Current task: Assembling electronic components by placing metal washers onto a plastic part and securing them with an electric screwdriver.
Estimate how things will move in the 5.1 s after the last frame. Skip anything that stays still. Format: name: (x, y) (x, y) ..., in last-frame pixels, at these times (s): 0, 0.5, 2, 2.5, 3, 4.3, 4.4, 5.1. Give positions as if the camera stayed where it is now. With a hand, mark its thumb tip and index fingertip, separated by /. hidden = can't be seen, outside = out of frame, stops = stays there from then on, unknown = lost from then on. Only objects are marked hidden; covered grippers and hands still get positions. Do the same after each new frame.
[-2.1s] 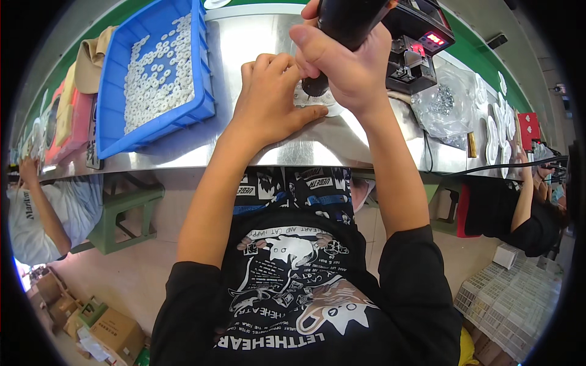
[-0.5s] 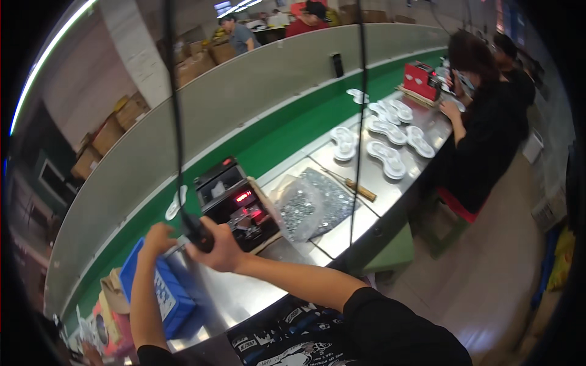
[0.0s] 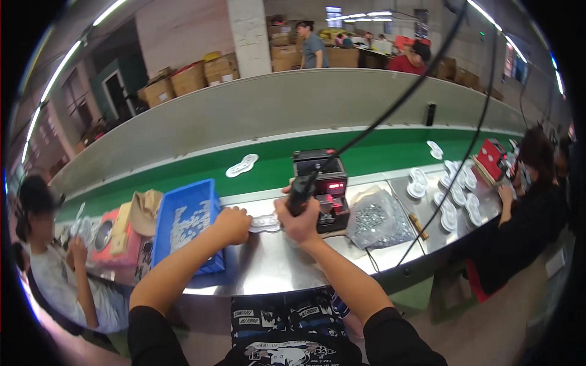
black electric screwdriver: (300, 194) (322, 188) (312, 205) (309, 202) (309, 200) (310, 204) (304, 206) (330, 204)
white curved plastic part: (264, 222) hidden (273, 230) (273, 230) (273, 230) (273, 230) (273, 230) (287, 247)
left hand: (242, 231)/(243, 226) (266, 306)/(245, 285) (117, 193)/(111, 172) (162, 186)/(156, 171) (205, 229)/(203, 221) (214, 234)/(214, 232) (226, 237)/(226, 235) (277, 249)/(281, 247)
right hand: (277, 201)/(284, 191) (285, 203)/(291, 192) (287, 210)/(294, 197) (287, 206)/(291, 195) (286, 208)/(290, 195) (285, 203)/(291, 192) (281, 205)/(287, 194) (305, 197)/(315, 181)

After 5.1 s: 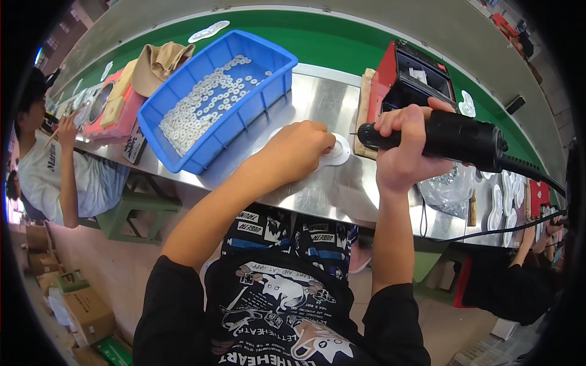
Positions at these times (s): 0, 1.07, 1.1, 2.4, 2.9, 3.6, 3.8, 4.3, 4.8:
black electric screwdriver: (440, 137) (434, 133) (434, 132) (427, 128) (424, 128) (417, 125) (419, 126) (421, 124) (516, 133)
white curved plastic part: (331, 151) (323, 130) (323, 130) (296, 145) (304, 144) (310, 156) (312, 157) (317, 154) (320, 156)
left hand: (319, 149)/(325, 149) (318, 125)/(312, 125) (319, 124)/(311, 124) (312, 128)/(308, 123) (281, 161)/(284, 151) (286, 168)/(289, 161) (290, 168)/(292, 161) (310, 157)/(308, 152) (309, 154)/(309, 150)
right hand: (412, 106)/(430, 94) (406, 104)/(423, 91) (406, 104)/(422, 91) (396, 103)/(410, 91) (388, 103)/(406, 91) (381, 105)/(398, 92) (383, 106)/(400, 93) (383, 103)/(400, 91) (501, 106)/(504, 83)

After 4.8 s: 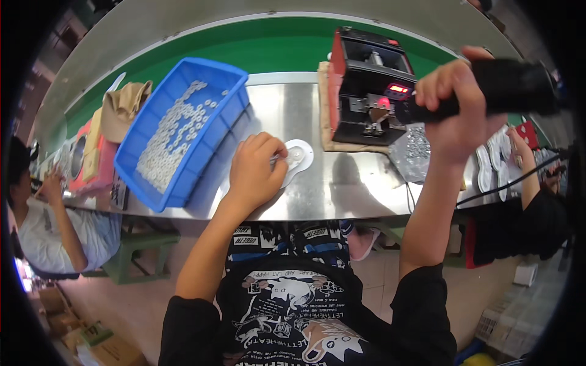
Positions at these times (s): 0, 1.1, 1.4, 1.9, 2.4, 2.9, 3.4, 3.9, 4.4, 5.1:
black electric screwdriver: (481, 91) (348, 88) (342, 101) (340, 96) (464, 78) (445, 66) (429, 88) (339, 87) (321, 90) (438, 115)
white curved plastic part: (293, 160) (287, 164) (288, 163) (286, 164) (291, 164) (290, 161) (286, 161) (284, 167) (283, 170) (279, 156)
left hand: (281, 162)/(281, 157) (284, 160)/(282, 154) (285, 159)/(284, 156) (285, 159)/(284, 155) (282, 161)/(280, 160) (280, 159)/(278, 156) (281, 158)/(278, 156) (284, 158)/(282, 157) (284, 157)/(281, 157) (299, 150)/(286, 141)
right hand: (457, 67)/(457, 42) (300, 95)/(304, 69) (300, 99)/(305, 71) (284, 124)/(290, 101) (429, 54)/(428, 27) (416, 50)/(419, 44) (394, 81)/(393, 56) (283, 101)/(292, 81) (270, 128)/(276, 110) (421, 106)/(432, 72)

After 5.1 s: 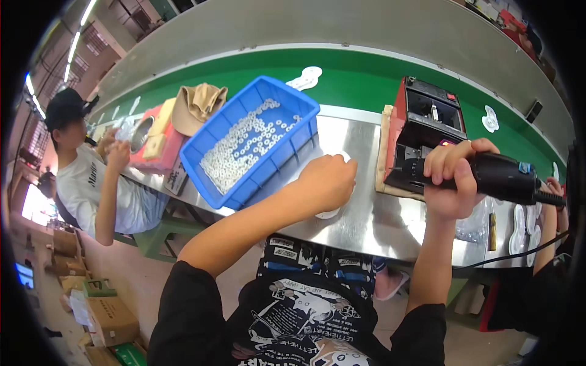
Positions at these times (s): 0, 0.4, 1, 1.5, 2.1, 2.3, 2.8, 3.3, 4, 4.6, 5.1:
black electric screwdriver: (476, 176) (479, 173) (484, 169) (483, 166) (489, 174) (492, 210) (460, 273) (459, 261) (459, 261) (459, 261) (463, 259)
white curved plastic part: (335, 188) (375, 68) (292, 79) stops
white curved plastic part: (305, 79) (305, 79) (320, 65) (337, 202) (332, 201) (332, 201) (332, 201) (332, 201) (344, 202) stops
small white washers: hidden hidden hidden hidden hidden hidden (270, 145) (353, 226) (349, 197) hidden hidden
left hand: (353, 184)/(343, 173) (340, 85)/(340, 80) (314, 80)/(301, 70) (316, 213)/(312, 191) (244, 145)/(245, 139) (247, 147)/(248, 142) (270, 154)/(267, 148) (354, 232)/(348, 224) (342, 201)/(337, 199) (339, 204)/(332, 196) (337, 206)/(330, 199)
right hand: (462, 166)/(476, 136) (460, 160)/(476, 135) (474, 159)/(488, 134) (482, 157)/(490, 134) (491, 170)/(499, 144) (492, 208)/(504, 180) (445, 261)/(461, 249) (355, 240)/(359, 229) (352, 194)/(359, 192) (372, 211)/(372, 203) (442, 253)/(460, 238)

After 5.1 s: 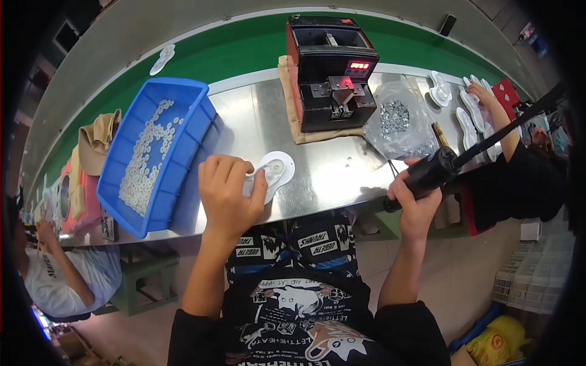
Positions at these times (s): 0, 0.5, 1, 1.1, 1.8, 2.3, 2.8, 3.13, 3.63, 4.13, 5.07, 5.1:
black electric screwdriver: (423, 178) (443, 49) (397, 36) (395, 37) (430, 14) (398, 36) (354, 77) (301, 81) (286, 90) (409, 22) (299, 89) (301, 88)
left hand: (262, 178)/(251, 174) (272, 187)/(257, 168) unknown
right hand: (398, 181)/(411, 158) (401, 26)/(412, 9) (364, 12)/(369, 5) (361, 14)/(372, 9) outside (356, 14)/outside (297, 80)/(302, 41) (243, 115)/(247, 81) (238, 140)/(239, 117) outside (247, 122)/(250, 92) (246, 123)/(250, 94)

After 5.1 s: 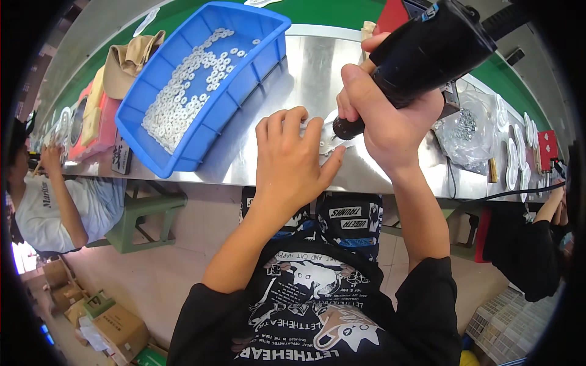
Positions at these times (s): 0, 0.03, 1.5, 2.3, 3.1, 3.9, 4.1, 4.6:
black electric screwdriver: (417, 62) (418, 62) (397, 130) (411, 66) (425, 67) (424, 57) (426, 79) (461, 104)
white curved plastic part: (328, 140) (328, 140) outside stops
white curved plastic part: (262, 3) (263, 2) hidden outside (293, 143) stops
small white washers: hidden hidden hidden hidden hidden (188, 78) (219, 71) (301, 114)
left hand: (337, 150)/(318, 127) (337, 150)/(318, 126) (249, 2)/outside outside (181, 103)/(183, 88) (186, 81)/(189, 76) (215, 88)/(219, 80) (296, 106)/(297, 102)
right hand: (349, 71)/(363, 41) (347, 73)/(361, 43) (350, 116)/(371, 95) (368, 74)/(384, 55) (384, 64)/(395, 46) (395, 48)/(413, 29) (435, 49)/(480, 60) (313, 126)/(314, 111)

